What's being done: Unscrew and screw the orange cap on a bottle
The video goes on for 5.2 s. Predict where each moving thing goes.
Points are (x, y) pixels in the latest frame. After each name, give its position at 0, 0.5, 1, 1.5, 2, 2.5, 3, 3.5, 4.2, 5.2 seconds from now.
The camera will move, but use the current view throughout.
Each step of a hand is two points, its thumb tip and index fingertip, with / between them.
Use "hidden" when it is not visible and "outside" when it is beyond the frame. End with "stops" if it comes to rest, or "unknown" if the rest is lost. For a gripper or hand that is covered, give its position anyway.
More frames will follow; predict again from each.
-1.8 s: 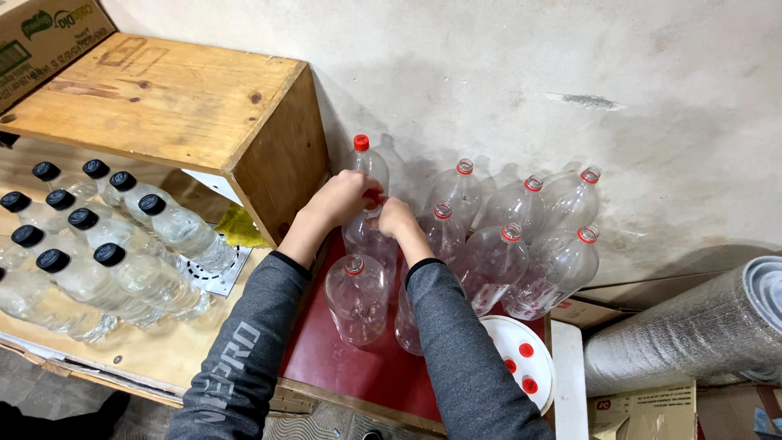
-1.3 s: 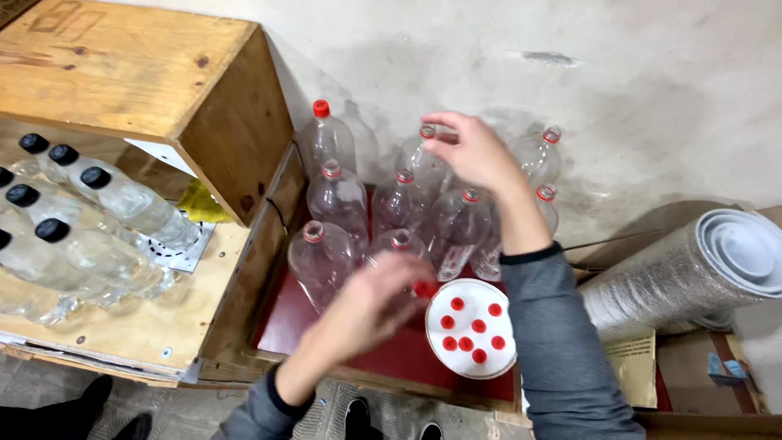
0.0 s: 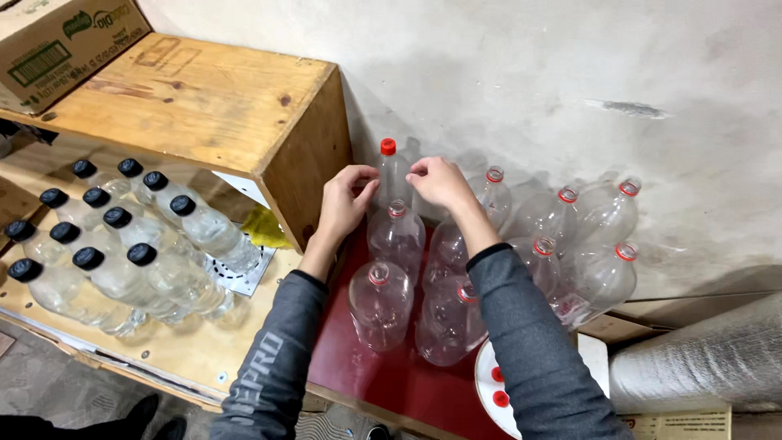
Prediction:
orange-red bottle cap: (389, 147) (393, 147) (392, 144) (393, 148) (392, 142) (391, 132) (526, 430) hidden hidden hidden
left hand: (378, 178)/(377, 172) (392, 146)/(403, 132) (406, 150)/(389, 135) (400, 149)/(397, 122) (400, 152)/(403, 149) (396, 146)/(397, 120) (527, 434)/(543, 430) (524, 431)/(537, 426) outside unknown
right hand: (408, 173)/(407, 169) (386, 173)/(396, 153) (401, 174)/(403, 159) (404, 174)/(405, 157) (386, 173)/(399, 155) (430, 137)/(438, 115) outside outside outside unknown

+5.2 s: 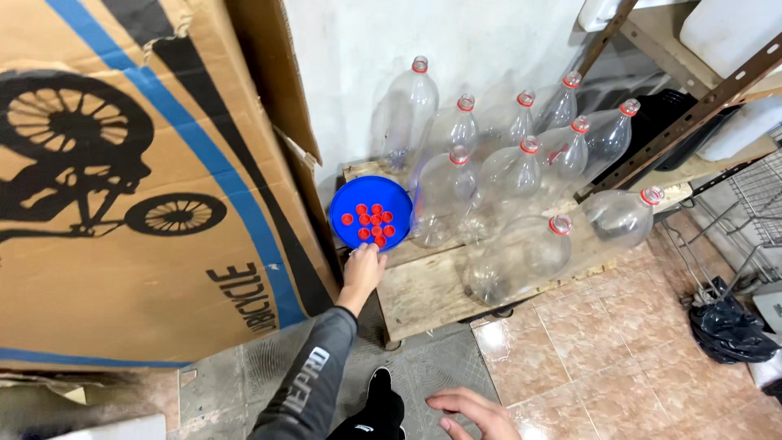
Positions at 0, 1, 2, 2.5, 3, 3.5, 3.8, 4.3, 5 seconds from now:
orange-red bottle cap: hidden (579, 216) (563, 221) (554, 223) (558, 225) (556, 227) (556, 227) (562, 223) (562, 223)
left hand: (386, 260)/(380, 259) (581, 251)/(543, 203) (567, 250)/(548, 217) (562, 253)/(546, 217) (567, 256)/(552, 222) (571, 257)/(553, 222) (571, 257)/(553, 221) (430, 235)/(430, 231) (375, 245)/(379, 228)
right hand: (439, 421)/(429, 408) (582, 220)/(567, 211) (570, 224)/(558, 223) (556, 236)/(547, 222) (560, 237)/(567, 186) (558, 233)/(553, 202) (554, 234)/(547, 219) (583, 248)/(588, 206) (488, 245)/(487, 221)

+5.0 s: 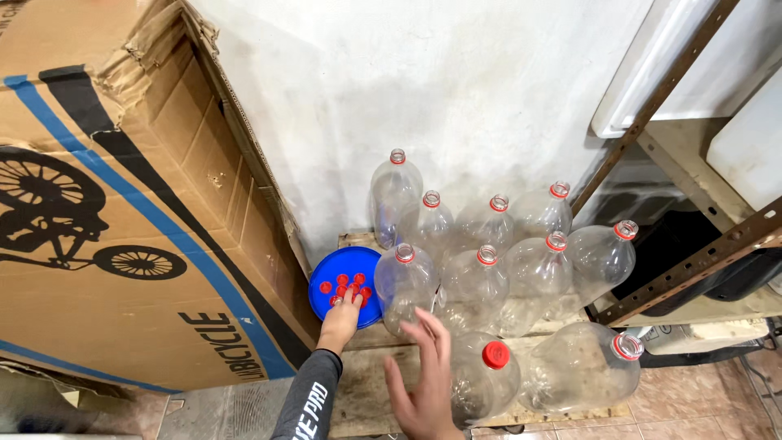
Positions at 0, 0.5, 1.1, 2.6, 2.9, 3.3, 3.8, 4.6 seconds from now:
orange-red bottle cap: hidden hidden (385, 255) (410, 253) (412, 252) (417, 252) stops
left hand: (350, 317)/(360, 300) (351, 303)/(352, 294) (395, 262)/(393, 240) (413, 256)/(414, 245) (414, 256)/(412, 239) (424, 260)/(429, 244) (428, 258)/(414, 226) (429, 255)/(414, 226)
right hand: (390, 360)/(397, 332) (394, 275)/(429, 246) (392, 280)/(416, 253) (399, 280)/(420, 251) (402, 279)/(423, 251) (405, 277)/(426, 249) (414, 280)/(429, 252) (415, 277)/(430, 251)

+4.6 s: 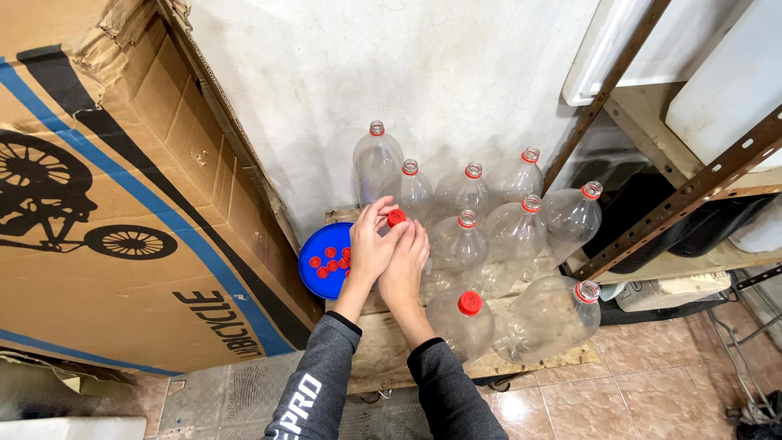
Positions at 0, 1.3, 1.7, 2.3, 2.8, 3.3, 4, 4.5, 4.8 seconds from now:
orange-red bottle cap: hidden hidden hidden (357, 229) (460, 213) (464, 214) (464, 221) stops
left hand: (406, 223)/(391, 197) (345, 269)/(346, 265) (332, 285)/(325, 276) (356, 236)/(336, 218) (469, 223)/(460, 214) (474, 222)/(462, 212) (475, 222)/(461, 217) (463, 220)/(467, 207) (474, 232)/(464, 198)
right hand: (395, 246)/(408, 220) (388, 288)/(414, 244) (410, 379)/(405, 333) (515, 263)/(511, 237) (447, 240)/(457, 216) (456, 243)/(461, 221) stops

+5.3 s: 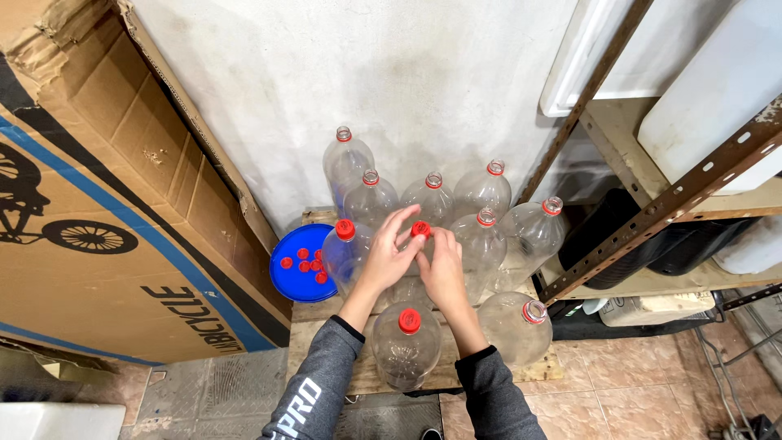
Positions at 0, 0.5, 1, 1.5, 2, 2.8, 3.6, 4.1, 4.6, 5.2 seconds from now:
orange-red bottle cap: hidden hidden hidden hidden (276, 246) (490, 210) (480, 214) (500, 212) (497, 217) (499, 219)
left hand: (423, 236)/(418, 203) (427, 236)/(420, 207) (390, 239)/(371, 201) (334, 286)/(322, 271) (288, 253)/(282, 236) (494, 221)/(486, 214) (477, 227)/(483, 218) (502, 223)/(488, 204) (511, 222)/(493, 210) (508, 222)/(504, 206)
right hand: (415, 255)/(425, 234) (417, 254)/(425, 234) (425, 246)/(446, 219) (385, 369)/(380, 353) (525, 363)/(519, 343) (482, 242)/(486, 213) (479, 239)/(481, 222) (494, 238)/(487, 222) (498, 240)/(497, 226) (501, 238)/(499, 225)

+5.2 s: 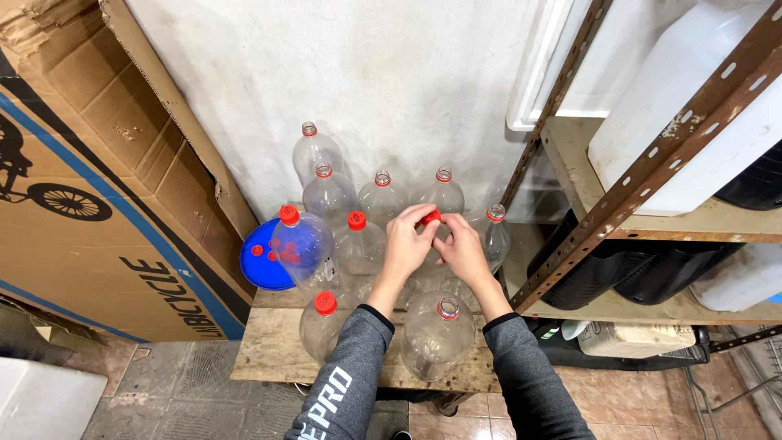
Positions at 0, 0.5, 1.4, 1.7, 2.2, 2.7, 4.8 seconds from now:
orange-red bottle cap: (430, 216) (430, 214) (424, 216) (425, 214) (428, 213) (425, 214) (405, 213)
left hand: (439, 220)/(436, 204) (435, 221)/(434, 207) (437, 221)/(425, 208) (435, 223)/(427, 209) (442, 221)/(418, 196) (432, 221)/(423, 192) (176, 230)/(161, 207)
right hand: (431, 235)/(433, 223) (429, 233)/(431, 221) (428, 236)/(427, 223) (428, 235)/(427, 219) (431, 233)/(430, 218) (429, 230)/(427, 215) (475, 243)/(472, 216)

